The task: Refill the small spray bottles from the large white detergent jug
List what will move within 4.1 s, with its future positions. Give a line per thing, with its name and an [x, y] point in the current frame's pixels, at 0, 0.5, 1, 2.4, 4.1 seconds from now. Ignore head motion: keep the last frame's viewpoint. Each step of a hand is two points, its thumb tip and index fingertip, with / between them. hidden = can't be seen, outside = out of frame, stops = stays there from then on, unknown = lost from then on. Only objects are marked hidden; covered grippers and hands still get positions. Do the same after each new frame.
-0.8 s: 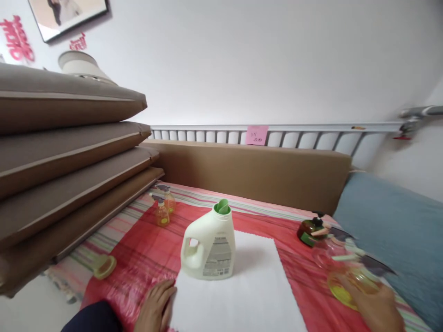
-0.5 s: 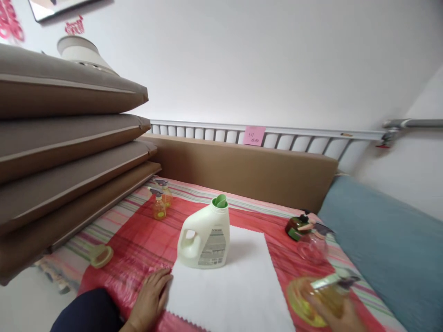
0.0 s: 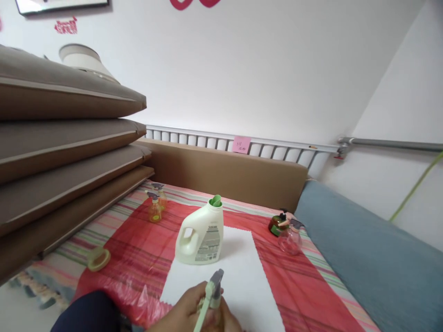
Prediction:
yellow translucent spray bottle: [211, 318] [198, 324] [208, 320] [213, 310] [290, 311]
grey and pale green spray head: [213, 289] [191, 277] [191, 272] [161, 237] [197, 202]
large white detergent jug: [202, 234] [202, 234] [202, 234] [202, 234] [212, 235]
left hand: [216, 314]/[222, 292] [199, 300]/[206, 278] [207, 278]/[210, 264] [188, 249]/[188, 241] [205, 205]/[207, 211]

